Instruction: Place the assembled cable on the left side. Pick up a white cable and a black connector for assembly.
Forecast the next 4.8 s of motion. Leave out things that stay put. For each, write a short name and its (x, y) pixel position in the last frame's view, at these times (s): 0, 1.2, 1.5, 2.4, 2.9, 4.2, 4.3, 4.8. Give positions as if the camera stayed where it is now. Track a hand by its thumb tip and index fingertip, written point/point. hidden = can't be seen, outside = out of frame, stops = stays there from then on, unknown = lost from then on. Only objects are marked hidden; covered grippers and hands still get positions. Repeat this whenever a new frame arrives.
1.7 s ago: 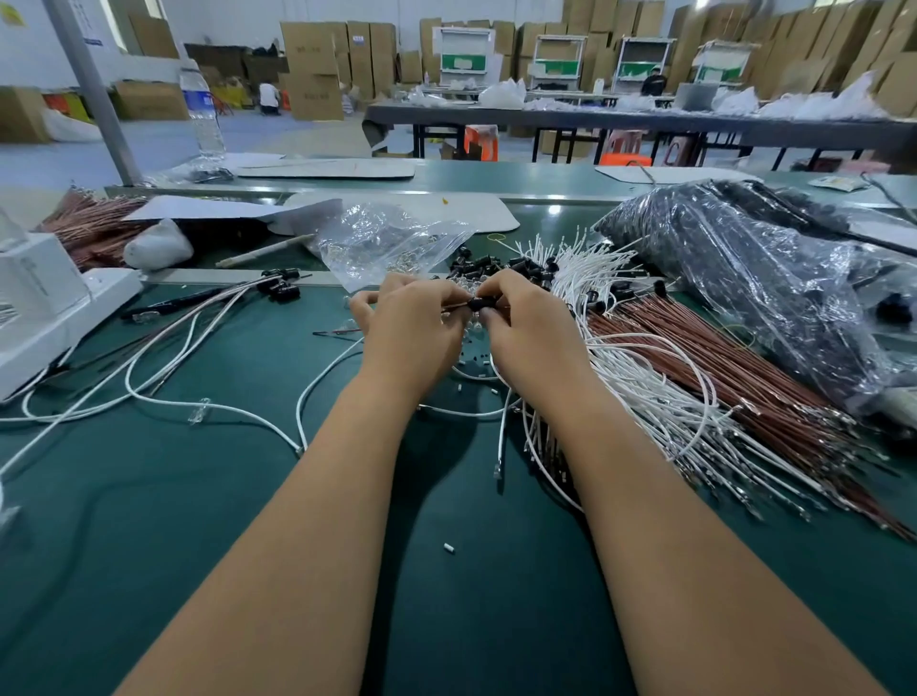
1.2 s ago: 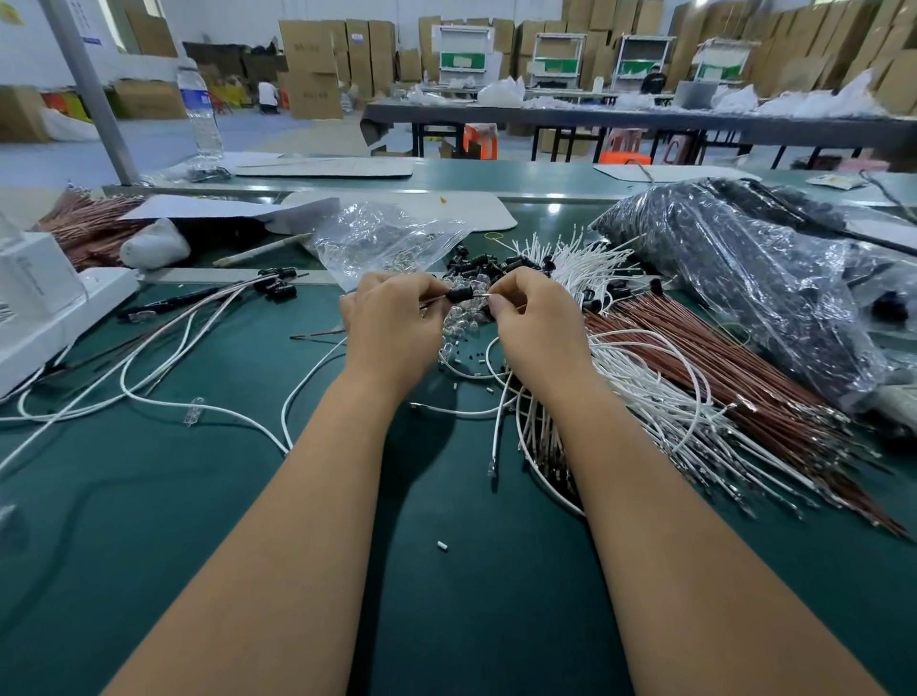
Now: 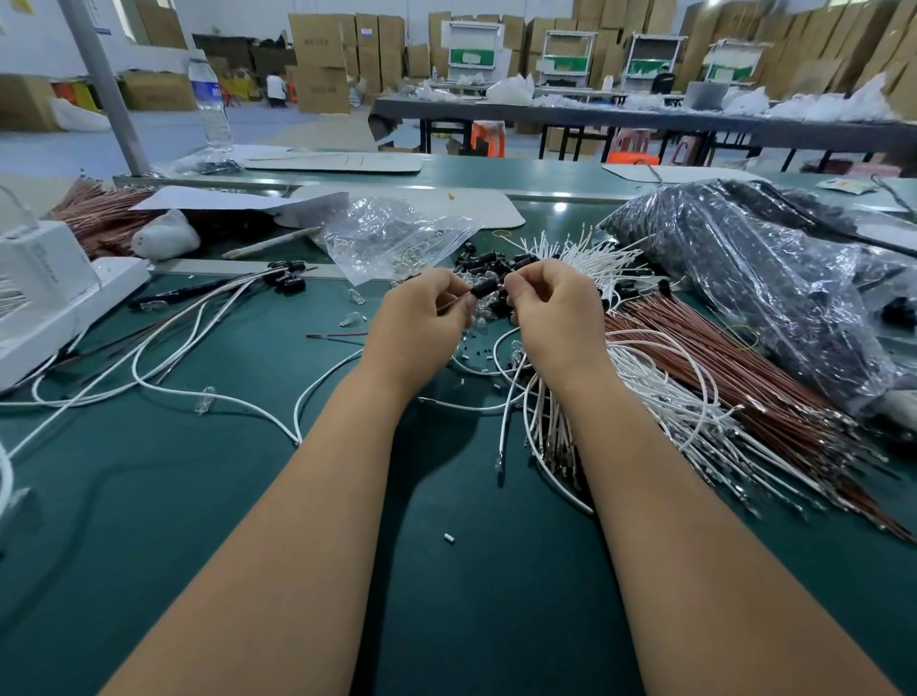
black connector with white and brown wires: (483, 288) (493, 281) (487, 279) (478, 288) (452, 257) (479, 292) (479, 294) (483, 299)
left hand: (471, 298)/(471, 306) (484, 295)/(488, 309) (478, 288)/(477, 299) (468, 305)/(481, 301) (452, 268)/(463, 265) (462, 298)/(473, 307) (462, 297)/(470, 310) (470, 300)/(472, 309)
right hand: (508, 274)/(505, 285) (517, 268)/(509, 264) (512, 265)/(500, 270) (486, 276)/(492, 265) (450, 347)/(446, 343) (509, 278)/(499, 279) (509, 281)/(498, 281) (501, 288)/(500, 292)

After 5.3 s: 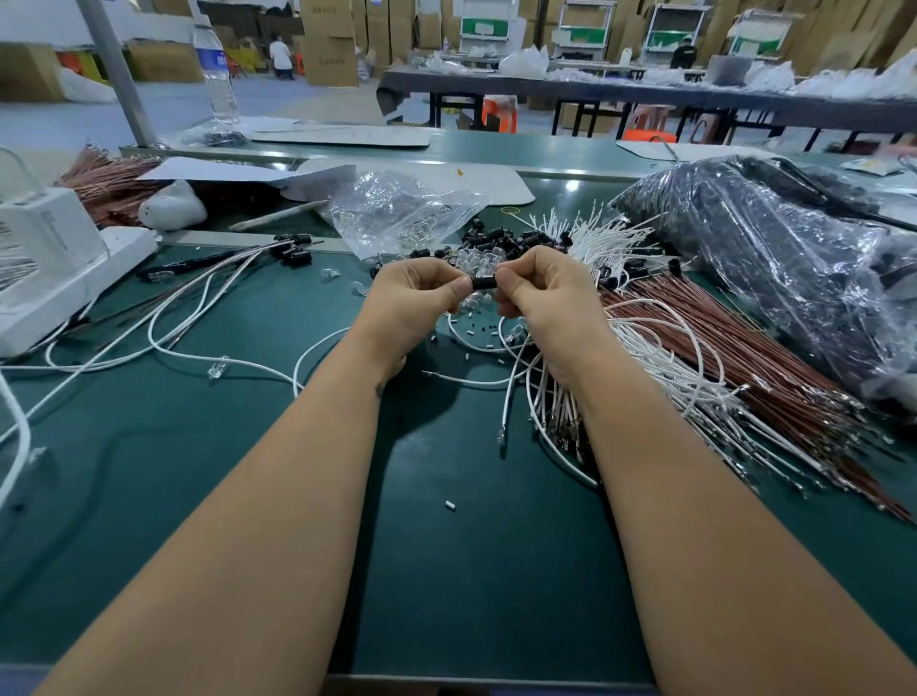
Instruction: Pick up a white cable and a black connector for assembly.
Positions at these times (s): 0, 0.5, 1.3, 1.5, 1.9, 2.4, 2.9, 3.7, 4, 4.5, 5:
black connector with white and brown wires: (483, 283) (479, 276) (459, 244) (448, 231) (445, 220) (482, 270) (485, 274) (491, 280) (484, 278) (489, 257) (478, 252)
small clear plastic insert: hidden hidden (506, 255) (503, 258) (500, 265) (513, 260) (504, 270) (506, 278) (504, 269) (501, 253) hidden
left hand: (470, 284)/(470, 290) (467, 280)/(474, 290) (454, 259)/(464, 249) (447, 239)/(450, 232) (448, 230)/(449, 224) (464, 276)/(477, 275) (469, 276)/(477, 280) (480, 283)/(483, 292) (473, 284)/(479, 291) (477, 269)/(486, 273) (482, 256)/(487, 263)
right hand: (500, 275)/(498, 279) (497, 275)/(492, 272) (512, 262)/(505, 249) (511, 270)/(502, 253) (508, 273)/(496, 261) (519, 258)/(515, 251) (512, 257)/(507, 261) (507, 268)/(507, 277) (500, 271)/(499, 281) (524, 235)/(497, 253) (483, 249)/(498, 233)

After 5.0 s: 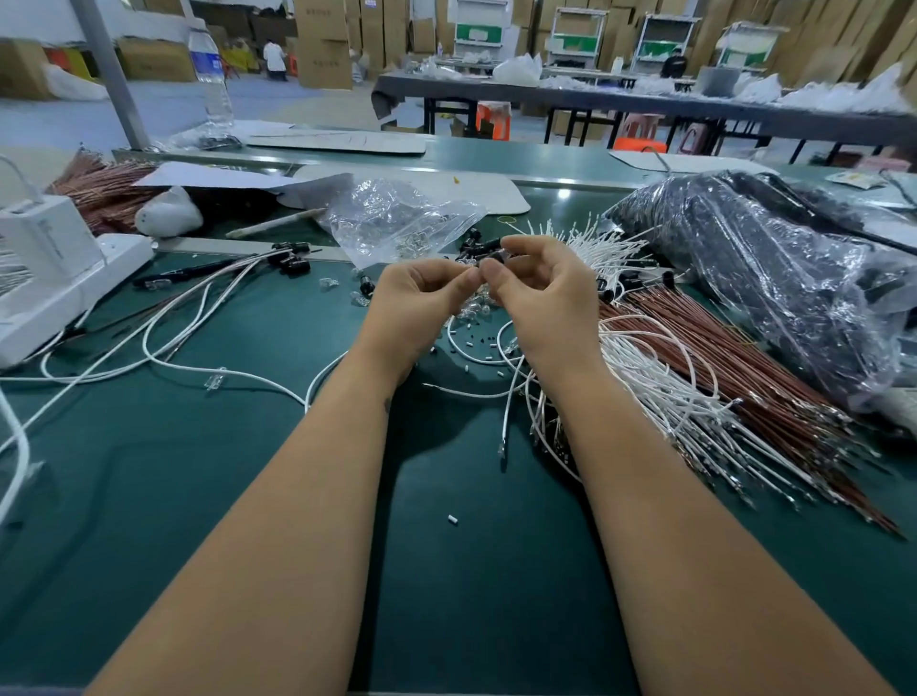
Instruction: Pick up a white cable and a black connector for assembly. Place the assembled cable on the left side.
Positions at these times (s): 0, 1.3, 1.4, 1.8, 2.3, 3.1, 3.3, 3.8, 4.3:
black connector with white and brown wires: (480, 268) (274, 255) (277, 252) stops
black cylindrical connector: hidden hidden hidden (454, 262) (451, 242) (417, 230) (448, 228) (453, 266) (426, 263)
white cable: hidden hidden hidden hidden hidden (532, 241) (374, 263) (484, 283) (484, 261)
left hand: (482, 270)/(488, 277) (259, 295)/(271, 288) (254, 291)/(271, 285) (450, 252)/(454, 231) (457, 258)/(449, 218) (418, 242)/(432, 229) (442, 242)/(462, 229) (449, 265)/(457, 264) (424, 265)/(441, 257)
right hand: (483, 264)/(498, 248) (468, 306)/(456, 311) (471, 305)/(461, 313) (533, 271)/(517, 277) (567, 303)/(564, 305) (538, 256)/(534, 270) (463, 281)/(449, 288) (528, 263)/(506, 231) (496, 265)/(486, 267)

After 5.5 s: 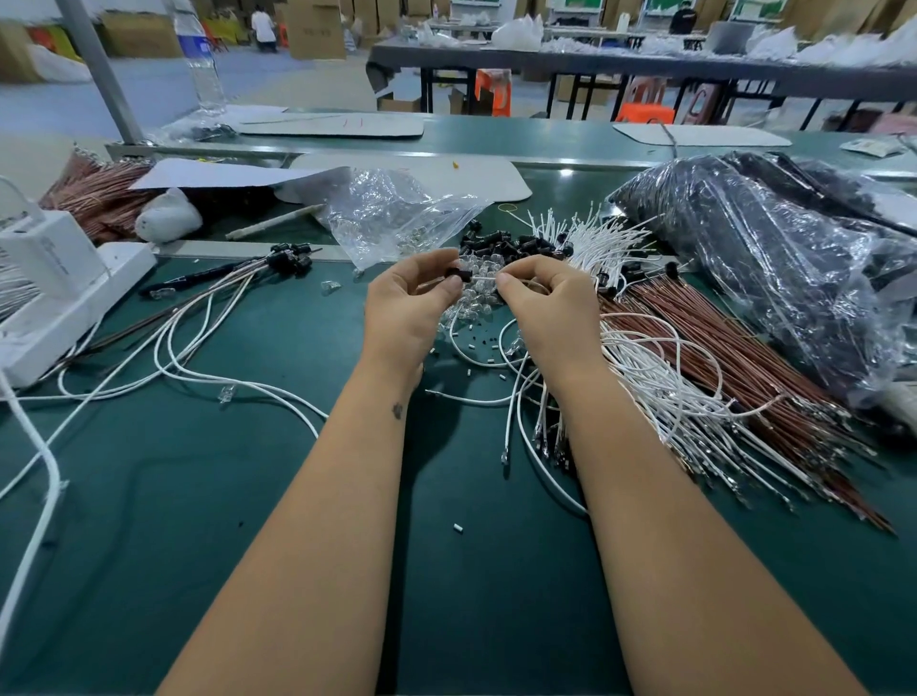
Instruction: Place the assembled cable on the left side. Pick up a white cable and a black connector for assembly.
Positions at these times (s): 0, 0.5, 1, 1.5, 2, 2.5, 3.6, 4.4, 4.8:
black cylindrical connector: (458, 273) (462, 273) (477, 280) (491, 282) (491, 279) (480, 287) (475, 283) (489, 274) (488, 277)
white cable: (527, 284) (524, 286) (492, 274) (429, 265) (362, 318) (317, 293) (321, 357) (323, 354) (325, 366)
left hand: (457, 286)/(457, 256) (460, 282)/(445, 259) (477, 274)/(462, 274) (449, 263)/(453, 280) (469, 275)/(489, 267) (448, 289)/(475, 263) (453, 279)/(468, 280) (474, 279)/(475, 277) (471, 284)/(476, 283)
right hand: (498, 274)/(491, 283) (496, 277)/(490, 286) (504, 277)/(492, 256) (492, 283)/(490, 272) (506, 279)/(498, 269) (498, 287)/(486, 275) (493, 282)/(493, 278) (520, 263)/(509, 266) (505, 265)/(500, 265)

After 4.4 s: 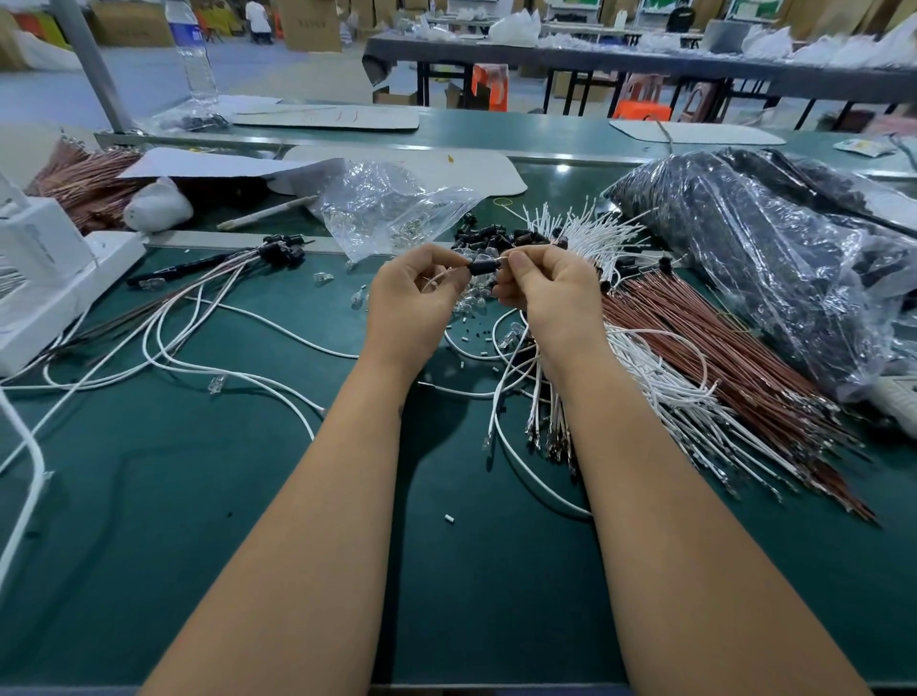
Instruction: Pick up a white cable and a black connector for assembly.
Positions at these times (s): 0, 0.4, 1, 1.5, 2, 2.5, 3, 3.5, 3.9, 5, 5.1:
black cylindrical connector: (483, 267) (482, 270) (481, 265) (498, 267) (506, 285) (490, 275) (457, 258) (465, 272) (471, 275) (503, 268) (497, 271)
white cable: (315, 346) (317, 358) (316, 360) (322, 359) (327, 362) (323, 365) (302, 369) (295, 369) (296, 368) (307, 343) (303, 347)
brown cable: hidden hidden hidden hidden hidden (606, 232) (501, 265) (499, 277) (496, 267) (460, 260) (453, 262)
left hand: (468, 272)/(469, 270) (465, 277)/(470, 276) (474, 273)/(477, 271) (490, 271)/(494, 262) (497, 280)/(502, 274) (481, 271)/(485, 270) (439, 258)/(443, 256) (449, 265)/(453, 274) (455, 267)/(458, 283) (419, 269)/(421, 271) (406, 267)/(409, 268)
right hand: (514, 257)/(503, 259) (499, 258)/(494, 258) (488, 269)/(481, 255) (512, 248)/(504, 251) (640, 309)/(649, 305) (619, 236)/(603, 211) (512, 265)/(500, 260) (520, 273)/(508, 273) (524, 273)/(499, 249) (515, 266)/(510, 261) (509, 269)/(506, 266)

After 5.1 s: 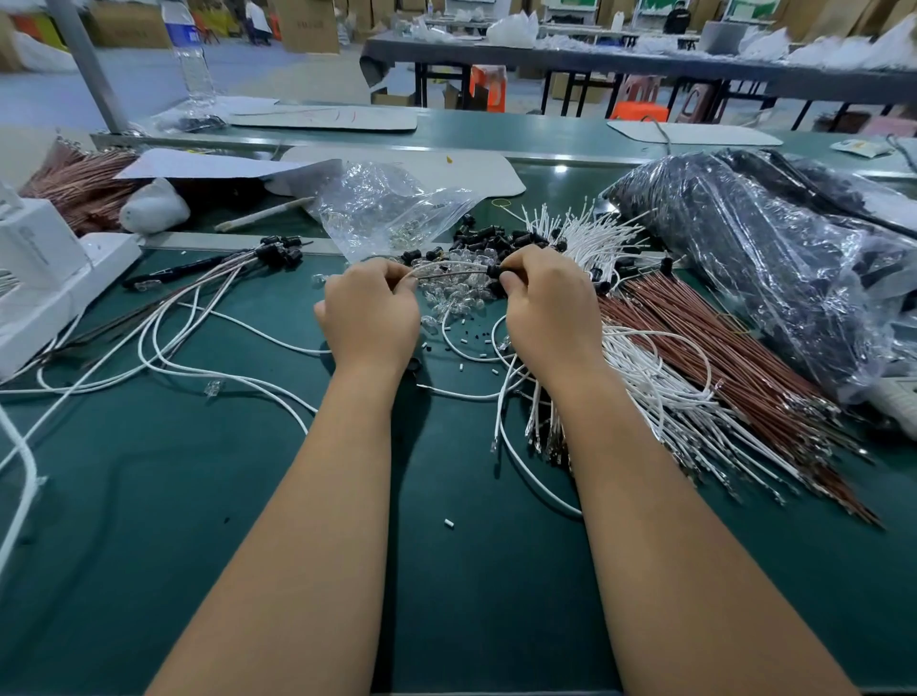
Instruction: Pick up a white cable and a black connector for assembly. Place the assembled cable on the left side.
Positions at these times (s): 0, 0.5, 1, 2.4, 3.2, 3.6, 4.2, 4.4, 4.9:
black cylindrical connector: (496, 271) (525, 267) (491, 270) (472, 268) (480, 268) stops
white cable: (301, 349) (281, 324) (304, 366) (306, 383) (309, 386) stops
brown cable: (451, 263) (454, 254) (440, 273) (345, 348) (346, 356) (347, 359) (345, 359) (344, 363) (337, 372)
left hand: (405, 268)/(408, 269) (399, 282)/(398, 278) (434, 275)/(452, 256) (450, 277)/(463, 280) (464, 281)/(473, 292) (473, 286)/(475, 293) (469, 284)/(475, 296) (468, 280)/(475, 293) (479, 280)/(477, 282)
right hand: (509, 270)/(505, 266) (534, 262)/(528, 258) (500, 268)/(494, 260) (520, 251)/(516, 257) (513, 258)/(506, 251) (511, 261)/(506, 258) (507, 265)/(499, 265) (505, 269)/(493, 262) (491, 262)/(492, 265)

